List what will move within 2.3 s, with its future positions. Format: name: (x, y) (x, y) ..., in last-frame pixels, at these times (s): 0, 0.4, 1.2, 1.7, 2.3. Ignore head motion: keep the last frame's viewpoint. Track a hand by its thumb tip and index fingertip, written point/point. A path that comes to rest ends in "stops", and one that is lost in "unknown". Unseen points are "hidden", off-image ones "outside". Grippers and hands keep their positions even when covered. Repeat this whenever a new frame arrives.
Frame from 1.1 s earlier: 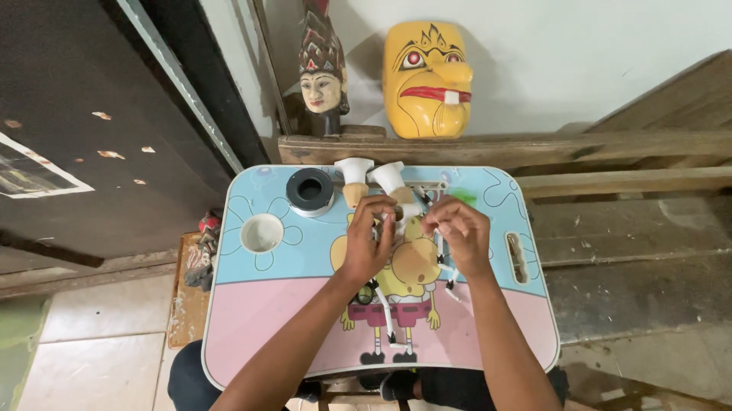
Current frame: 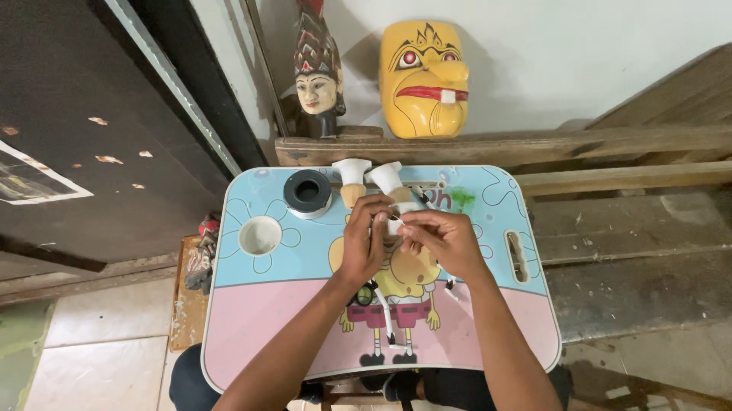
thin white string: (403, 220) (411, 215) (412, 215) (424, 213) (400, 208)
right hand: (407, 231)/(401, 220) (417, 218)/(413, 214) (408, 221)/(411, 208) (442, 211)/(447, 226) (407, 212)/(402, 204)

